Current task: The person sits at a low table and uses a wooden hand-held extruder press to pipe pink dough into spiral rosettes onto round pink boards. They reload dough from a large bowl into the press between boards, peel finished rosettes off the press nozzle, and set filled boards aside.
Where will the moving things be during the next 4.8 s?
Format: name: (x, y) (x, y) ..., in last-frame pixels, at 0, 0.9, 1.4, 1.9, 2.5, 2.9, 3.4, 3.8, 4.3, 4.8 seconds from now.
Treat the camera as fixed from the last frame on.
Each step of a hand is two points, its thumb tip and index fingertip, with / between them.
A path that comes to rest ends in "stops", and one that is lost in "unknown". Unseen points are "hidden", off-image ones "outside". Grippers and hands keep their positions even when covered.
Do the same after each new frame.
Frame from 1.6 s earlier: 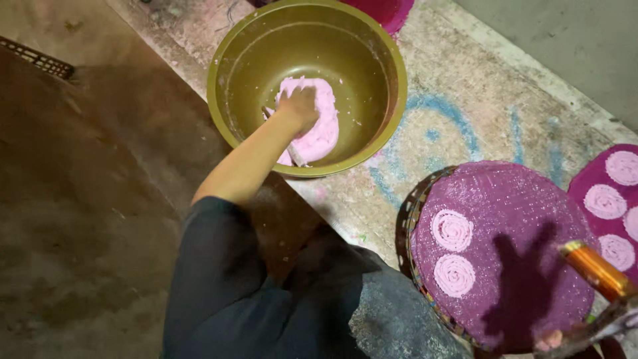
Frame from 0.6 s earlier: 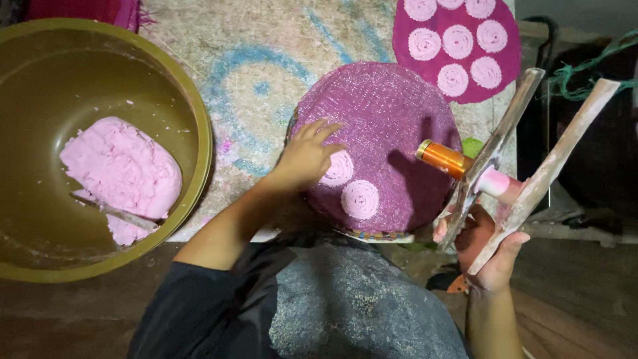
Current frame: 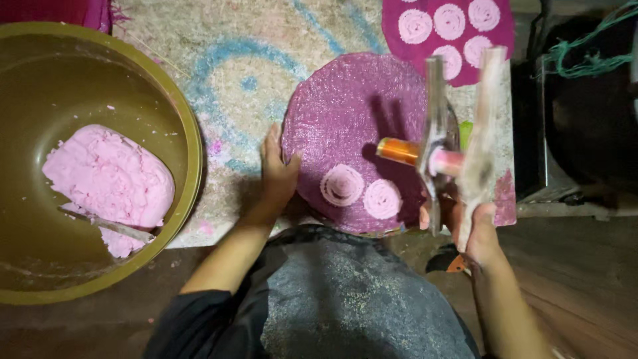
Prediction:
wooden extruder press with orange nozzle: (449, 162) (352, 123) (362, 111) (364, 103) (356, 96) (366, 118) (381, 124) (414, 109) (382, 131) (334, 122)
left hand: (301, 142)/(281, 110) (258, 46)/(287, 64) (249, 24)/(288, 42) (253, 16)/(294, 32) (252, 7)/(290, 21) (268, 32)/(302, 48) (328, 156)/(335, 128) (320, 164)/(333, 134) (215, 124)/(209, 75) (231, 43)/(267, 69)
right hand: (493, 206)/(427, 185) (388, 149)/(385, 167) (401, 137)/(400, 163) (404, 132)/(409, 167) (393, 124)/(398, 156) (406, 142)/(410, 183) (419, 155)/(404, 178) (447, 138)/(412, 155) (430, 154)/(399, 181) (369, 145)/(370, 145)

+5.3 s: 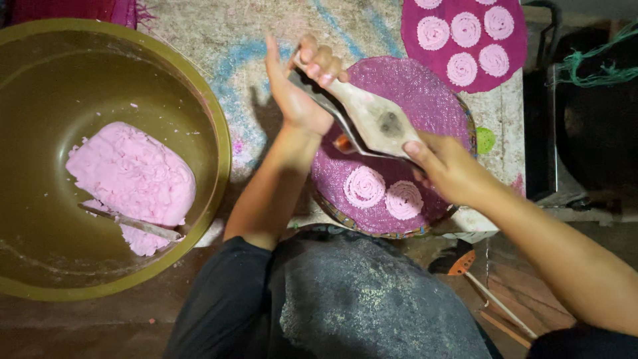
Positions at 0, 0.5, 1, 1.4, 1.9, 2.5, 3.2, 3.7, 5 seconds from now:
wooden extruder press with orange nozzle: (373, 122) (381, 120) (378, 122) (370, 100) (403, 107) (409, 94) (481, 143) (405, 221) (25, 183)
left hand: (269, 36)/(304, 62) (277, 36)/(309, 60) (277, 40)/(307, 63) (272, 17)/(302, 41) (324, 23)/(348, 42) (376, 117)/(380, 93) (340, 123)/(345, 119) (424, 235)/(422, 222) (101, 197)/(90, 161)
right hand: (409, 141)/(408, 156) (419, 142)/(410, 150) (418, 141)/(416, 164) (405, 126)/(400, 128) (437, 132)/(435, 139) (436, 121)/(438, 145) (502, 191)/(462, 186) (454, 262)/(467, 220) (90, 248)/(12, 174)

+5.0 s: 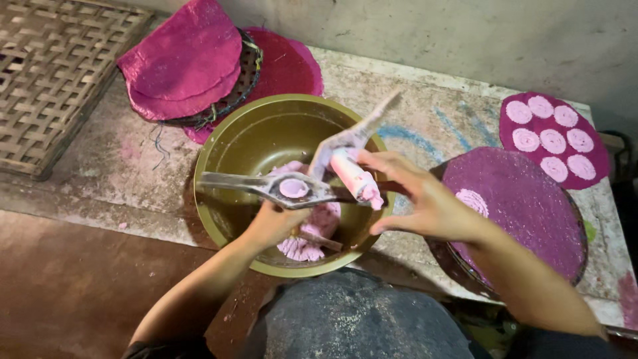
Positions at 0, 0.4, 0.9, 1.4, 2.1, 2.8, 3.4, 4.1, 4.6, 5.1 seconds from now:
wooden extruder press with orange nozzle: (304, 182) (268, 172) (223, 179) (216, 183) (255, 182) (240, 166) (262, 179) (266, 174) (245, 182) (216, 165)
flat dough knife: (317, 239) (317, 239) (317, 239) (292, 211) (341, 204) (305, 169) (273, 182) (275, 184) (280, 173) (254, 157)
left hand: (310, 208)/(310, 182) (280, 188)/(271, 173) (242, 182)/(221, 165) (236, 180)/(212, 165) (266, 186)/(254, 168) (255, 177)/(247, 158) (264, 188)/(258, 157) (281, 194)/(275, 171) (255, 189)/(247, 158) (236, 174)/(225, 158)
right hand: (371, 220)/(362, 163) (335, 177)/(339, 162) (305, 221)/(302, 211) (318, 216)/(308, 206) (386, 203)/(371, 202) (377, 171)/(359, 164) (329, 195)/(317, 181) (318, 193)/(315, 180) (341, 182)/(334, 171) (321, 178)/(303, 156)

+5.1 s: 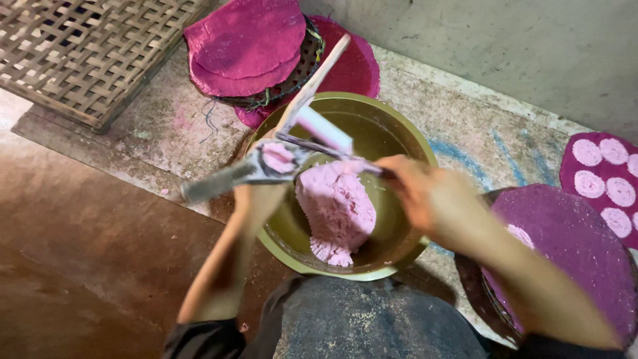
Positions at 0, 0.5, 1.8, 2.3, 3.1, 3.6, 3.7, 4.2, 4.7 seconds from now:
wooden extruder press with orange nozzle: (279, 152) (297, 140) (463, 282) (581, 318) (548, 303) (579, 303) (569, 289) (571, 264) (576, 259)
round woven tray with purple cloth: (556, 264) (556, 264) (556, 264) (537, 268) (532, 288) (540, 289) stops
flat dough knife: (337, 155) (329, 152) (301, 226) stops
left hand: (296, 164)/(289, 146) (309, 154)/(288, 130) (446, 309)/(459, 279) (531, 236)/(544, 210) (467, 257)/(447, 216) (537, 222)/(555, 212) (524, 208)/(537, 200) (519, 177)/(532, 185) (530, 161)/(550, 171)
right hand: (393, 187)/(377, 161) (356, 186)/(346, 161) (514, 330)/(533, 294) outside/(550, 331) outside/(544, 357) (628, 355)/(554, 350) (615, 343)/(553, 338) (622, 323)/(565, 313) (613, 314)/(566, 339)

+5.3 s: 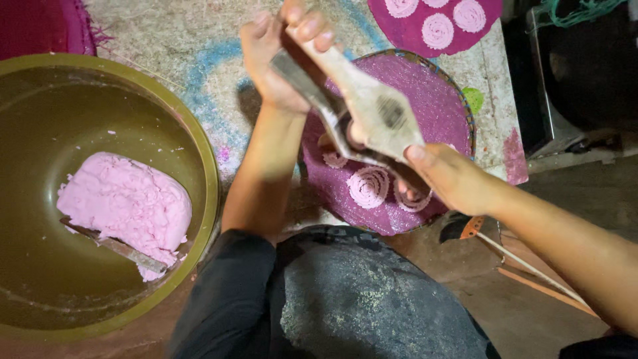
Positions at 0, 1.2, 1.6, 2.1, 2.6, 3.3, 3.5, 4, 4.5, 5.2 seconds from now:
wooden extruder press with orange nozzle: (369, 115) (406, 111) (404, 90) (432, 113) (423, 151) (443, 111) (444, 120) (448, 119) (446, 119) (459, 114)
left hand: (265, 18)/(293, 25) (334, 26)/(370, 30) (354, 117)/(357, 92) (319, 125)/(323, 118) (347, 48)/(402, 52) (370, 12)/(397, 41) (363, 17)/(392, 44) (365, 16)/(394, 42) (362, 19)/(389, 44) (388, 21)/(409, 42)
right hand: (419, 149)/(407, 187) (450, 143)/(433, 172) (437, 124)/(422, 145) (474, 159)/(423, 151) (468, 167)/(436, 191) (477, 147)/(463, 171) (482, 153)/(472, 186) (490, 152)/(480, 188) (486, 149)/(478, 189) (497, 143)/(488, 181)

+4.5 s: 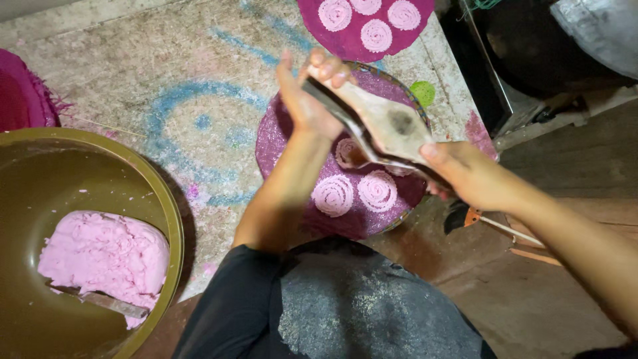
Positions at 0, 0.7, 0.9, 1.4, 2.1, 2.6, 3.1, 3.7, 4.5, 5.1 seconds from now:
wooden extruder press with orange nozzle: (384, 124) (397, 116) (388, 94) (371, 84) (382, 96) (443, 149) (419, 156) (284, 352) (86, 253) outside
left hand: (284, 48)/(313, 65) (310, 44)/(334, 59) (309, 6)/(333, 23) outside/(315, 0) (323, 148)/(320, 122) (336, 167)/(337, 148) (367, 205)/(377, 161) (268, 354)/(272, 315) (107, 285)/(104, 264) outside
right hand: (428, 145)/(435, 184) (438, 137)/(444, 174) (431, 119)/(428, 148) (409, 110)/(409, 134) (414, 129)/(399, 137) (473, 198)/(432, 179) (457, 217)/(427, 197) (330, 351)/(328, 310) (65, 282)/outside (147, 243)/(128, 234)

